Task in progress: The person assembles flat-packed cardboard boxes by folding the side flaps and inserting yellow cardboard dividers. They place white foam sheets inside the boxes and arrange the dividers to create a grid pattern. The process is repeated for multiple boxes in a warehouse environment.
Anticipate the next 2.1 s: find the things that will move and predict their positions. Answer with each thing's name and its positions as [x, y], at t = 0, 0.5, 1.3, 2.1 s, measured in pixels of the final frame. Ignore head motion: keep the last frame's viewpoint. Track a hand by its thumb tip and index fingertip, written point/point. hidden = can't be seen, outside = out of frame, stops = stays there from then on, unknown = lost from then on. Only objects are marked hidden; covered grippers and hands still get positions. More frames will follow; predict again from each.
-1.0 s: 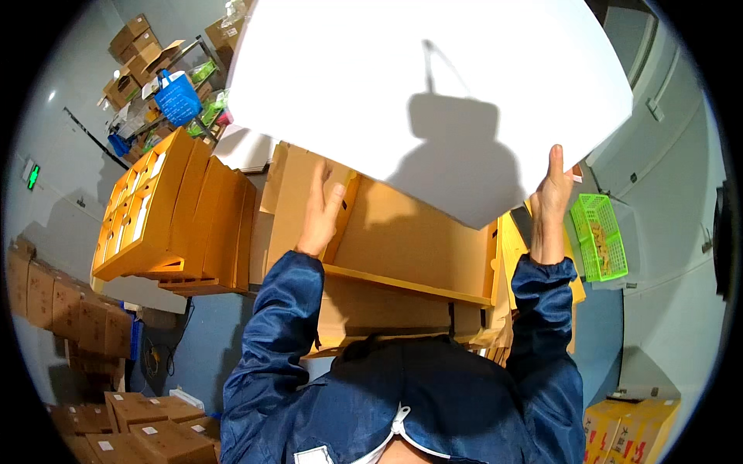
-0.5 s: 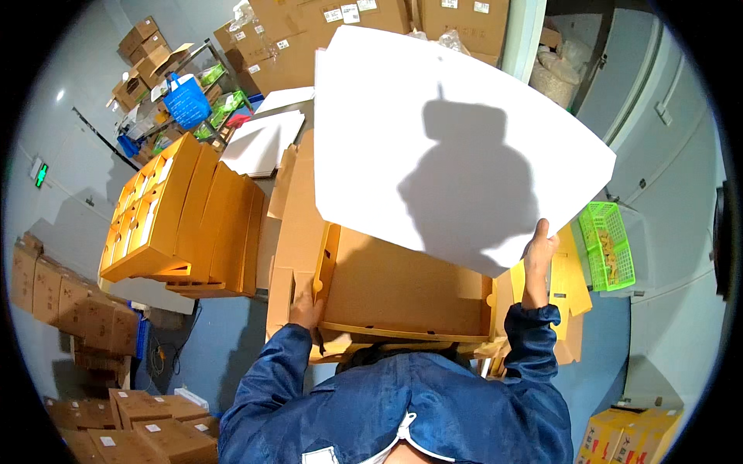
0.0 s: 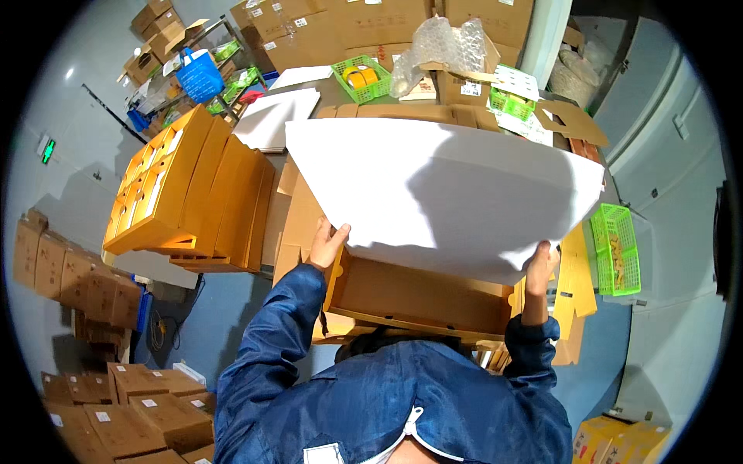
white foam sheet: [441, 195] [429, 245] [427, 264] [426, 264]
left hand: [346, 226]/[340, 213] [343, 242]/[336, 233] [375, 192]/[371, 191] [377, 210]/[373, 190]
right hand: [547, 236]/[535, 254] [512, 240]/[525, 250] [488, 200]/[491, 197] [475, 226]/[486, 208]

